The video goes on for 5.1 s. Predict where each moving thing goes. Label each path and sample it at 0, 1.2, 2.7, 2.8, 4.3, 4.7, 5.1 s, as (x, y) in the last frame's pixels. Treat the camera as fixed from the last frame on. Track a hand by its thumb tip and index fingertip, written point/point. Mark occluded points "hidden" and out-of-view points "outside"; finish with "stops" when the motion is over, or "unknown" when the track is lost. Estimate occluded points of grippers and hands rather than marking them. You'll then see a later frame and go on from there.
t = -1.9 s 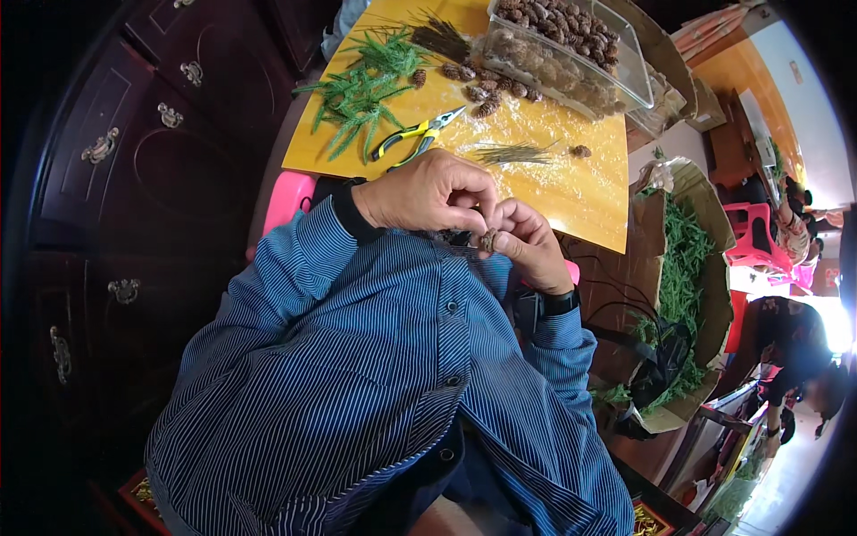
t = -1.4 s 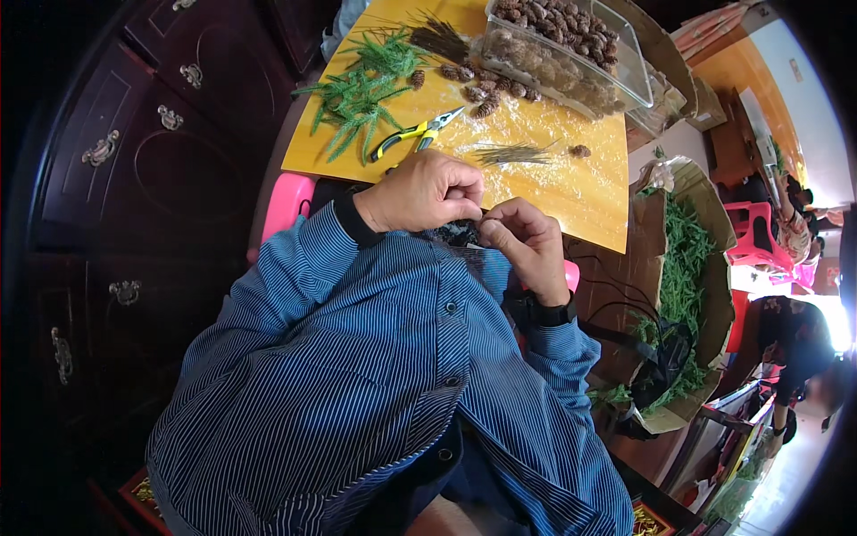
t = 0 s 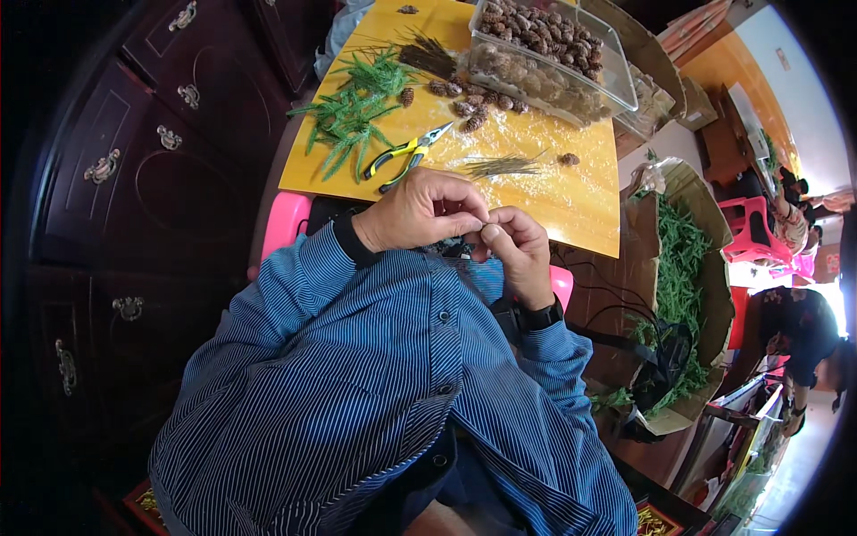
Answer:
yellow and black needle-nose pliers: (410, 149) (410, 149) (415, 149) (415, 149) (472, 192) (468, 190) (463, 190)
small brown pine cone: (481, 243) (476, 249) (538, 210) (538, 209) (546, 207) (532, 214) (532, 212)
thin brown wire: (485, 224) (473, 229) (550, 190) (551, 190) (560, 190) (542, 196) (542, 192)
left hand: (475, 229)/(479, 223) (463, 230)/(461, 225) (413, 172)/(399, 145) (411, 173)/(397, 147) (444, 205)/(474, 167) (441, 200)/(470, 163) (434, 202)/(468, 163)
right hand: (488, 227)/(479, 224) (476, 237)/(469, 232) (564, 205)/(536, 192) (563, 204)/(535, 191) (569, 206)/(547, 188) (552, 207)/(528, 191) (552, 206)/(525, 192)

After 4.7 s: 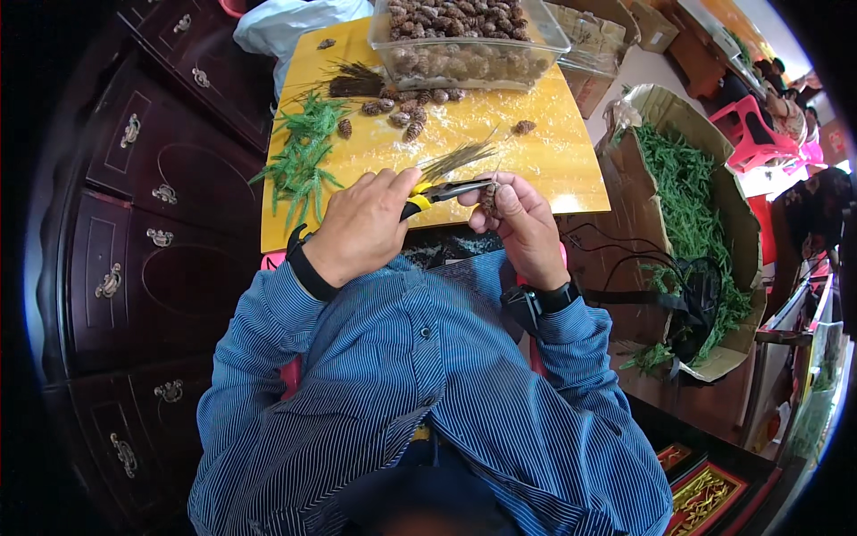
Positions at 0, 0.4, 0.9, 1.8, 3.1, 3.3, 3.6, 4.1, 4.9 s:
yellow and black needle-nose pliers: (420, 198) (416, 200) (417, 205) (422, 214) (438, 209) (446, 208) (453, 212) (436, 217) (493, 193)
small brown pine cone: (490, 200) (489, 198) (485, 204) (486, 206) (503, 196) (510, 192) (513, 189) (519, 194) (536, 161)
thin brown wire: (495, 177) (494, 174) (488, 180) (484, 183) (502, 174) (507, 168) (511, 167) hidden hidden
left hand: (400, 217)/(414, 172) (395, 220)/(413, 172) (395, 226)/(411, 182) (405, 230)/(408, 202) (429, 226)/(430, 196) (440, 227)/(434, 198) (447, 233)/(441, 207) (425, 238)/(424, 203) (488, 217)/(472, 188)
right hand: (507, 185)/(479, 178) (506, 185)/(477, 180) (497, 192)/(472, 181) (493, 199)/(476, 194) (509, 188)/(493, 185) (513, 186)/(502, 176) (516, 186)/(512, 172) (520, 182)/(515, 178) (549, 139)/(565, 143)

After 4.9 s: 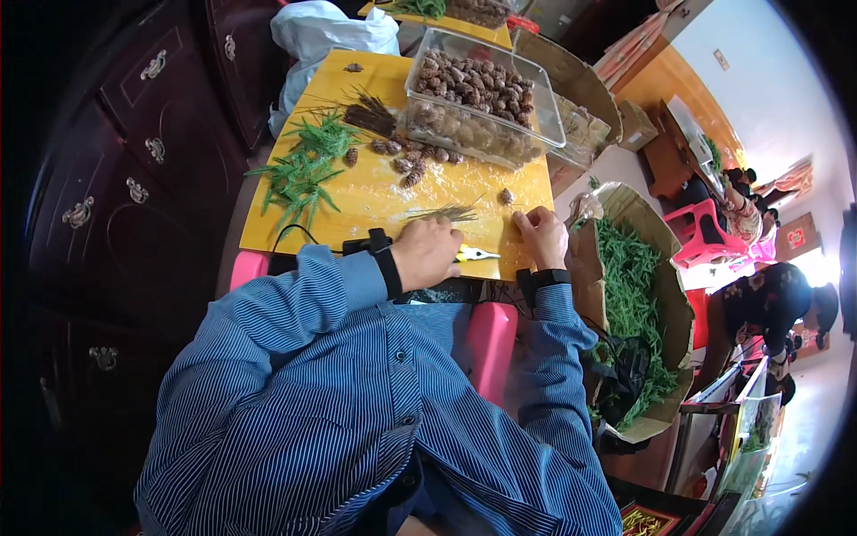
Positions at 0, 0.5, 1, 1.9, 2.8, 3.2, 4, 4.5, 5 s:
small brown pine cone: (411, 178) (411, 178) (411, 178) (411, 178) (419, 165) (422, 159) (474, 225) (481, 225) (480, 220)
thin brown wire: hidden hidden hidden hidden hidden hidden hidden (415, 215) (382, 215)
left hand: (454, 273)/(447, 245) (446, 254)/(441, 232) (405, 224)/(419, 208) (404, 226)/(423, 209) (416, 220)/(413, 212) (415, 224)/(409, 213) (386, 229)/(378, 213) (389, 231)/(403, 206) (360, 253)/(358, 228)
right hand: (520, 216)/(532, 222) (697, 312)/(668, 310) (686, 516)/(659, 512) (435, 168)/(436, 154) (414, 184)/(413, 174) (426, 161)/(432, 155) (486, 224)/(479, 219) (498, 226)/(490, 218) (496, 223)/(490, 213)

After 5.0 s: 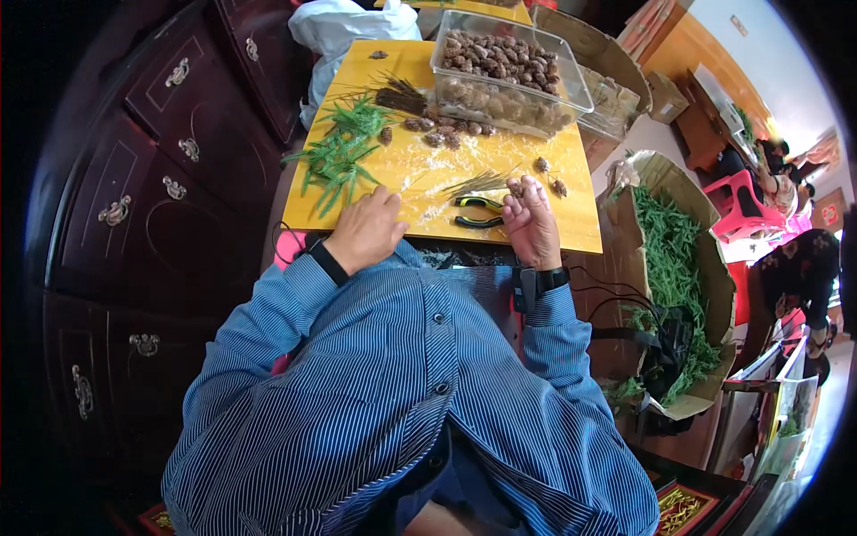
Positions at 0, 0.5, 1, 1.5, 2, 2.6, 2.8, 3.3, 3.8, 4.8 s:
small brown pine cone: (517, 188) (512, 188) (507, 188) (492, 196) (484, 202) (478, 204) (479, 207) (480, 211) (467, 225) (464, 238)
thin brown wire: (420, 189) (396, 208) (392, 221) (465, 197) (468, 200) (467, 204) (468, 207) (466, 205) (463, 212) (467, 225)
left hand: (401, 227)/(397, 203) (377, 239)/(370, 234) (369, 232)/(361, 232) (448, 217)/(440, 214) (457, 214)/(452, 212) (457, 212)/(451, 211) (457, 213)/(450, 212) (454, 209)/(448, 206) (451, 210)/(445, 205) (460, 233)/(461, 227)
right hand: (533, 189)/(526, 180) (527, 191)/(521, 183) (519, 193)/(511, 178) (502, 204)/(505, 196) (489, 208)/(489, 190) (485, 210)/(483, 195) (492, 201)/(482, 193) (495, 200)/(478, 200) (476, 208)/(461, 216) (474, 223)/(459, 216)

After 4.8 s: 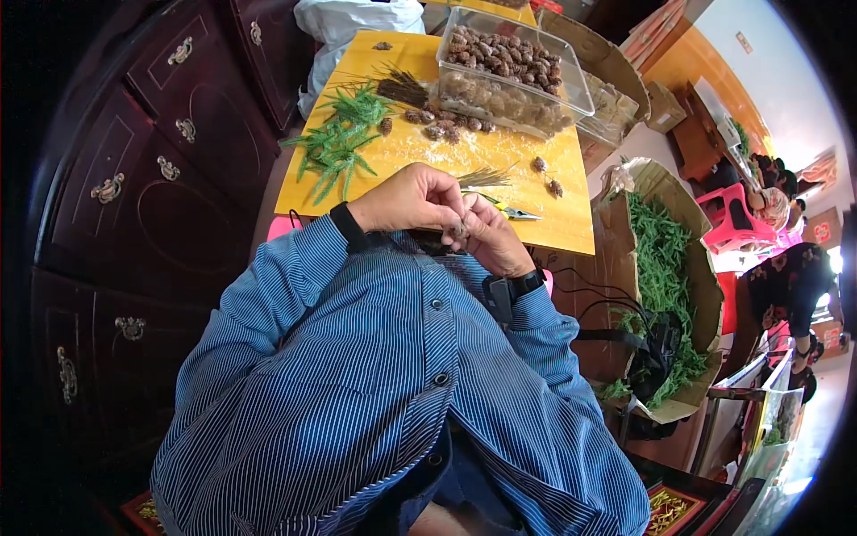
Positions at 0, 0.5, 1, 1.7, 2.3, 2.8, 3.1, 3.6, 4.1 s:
yellow and black needle-nose pliers: (490, 208) (490, 208) (490, 208) (490, 208) (490, 208) (491, 210) (492, 212) (488, 206) (468, 216)
small brown pine cone: (459, 232) (455, 220) (450, 224) (445, 229) (435, 237) (532, 229) (548, 229) (552, 223) (537, 221)
thin brown wire: (463, 218) (463, 204) (461, 205) (447, 216) (443, 224) (530, 210) (547, 207) (554, 203) (535, 201)
left hand: (457, 226)/(457, 220) (457, 200)/(457, 198) (460, 201)/(462, 199) (441, 211)/(440, 214) (440, 225)/(436, 229) (486, 221)/(487, 202) (471, 231)/(485, 204) (468, 225)/(469, 204) (439, 237)/(464, 201)
right hand: (471, 217)/(456, 210) (462, 213)/(461, 203) (462, 219)/(458, 211) (452, 224)/(456, 217) (449, 234)/(452, 229) (536, 221)/(536, 214) (550, 222)/(551, 214) (557, 217)/(558, 207) (544, 219)/(540, 200)

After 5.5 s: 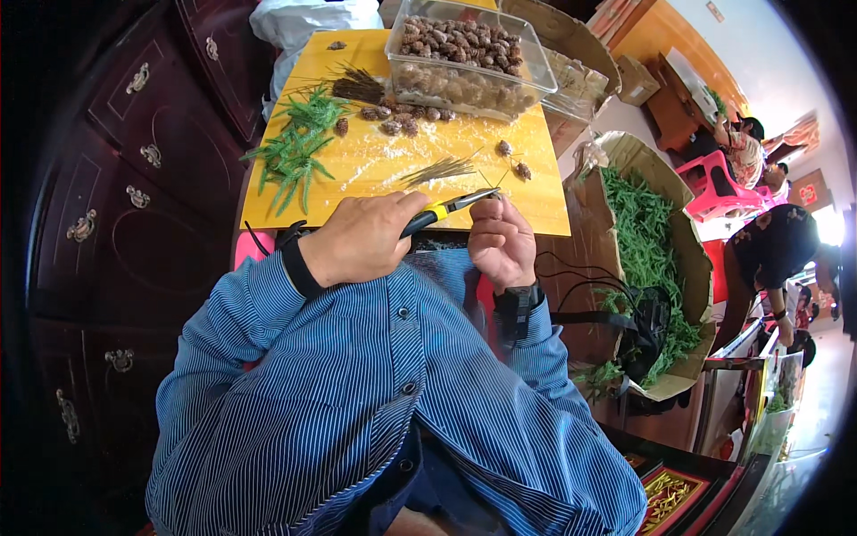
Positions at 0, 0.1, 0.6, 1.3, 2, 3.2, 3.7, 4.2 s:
yellow and black needle-nose pliers: (434, 213) (427, 212) (429, 217) (436, 224) (435, 220) (391, 206) (360, 196) (367, 197)
small brown pine cone: (491, 206) (485, 205) (487, 208) (500, 213) (495, 214) (510, 152) (503, 149) (503, 149)
thin brown wire: hidden hidden hidden hidden hidden hidden (458, 168) (479, 187)
left hand: (405, 237)/(422, 199) (402, 236)/(417, 200) (405, 240)/(417, 209) (409, 246)/(424, 219) (411, 243)/(424, 220) (376, 234)/(384, 206) (353, 218)/(350, 199) (359, 219)/(356, 199)
right hand: (502, 199)/(487, 198) (492, 199)/(482, 197) (484, 202)/(483, 201) (510, 204)/(489, 211) (499, 201)/(481, 210) (509, 151)/(514, 145) (484, 164)/(482, 157) (505, 209)/(517, 208)

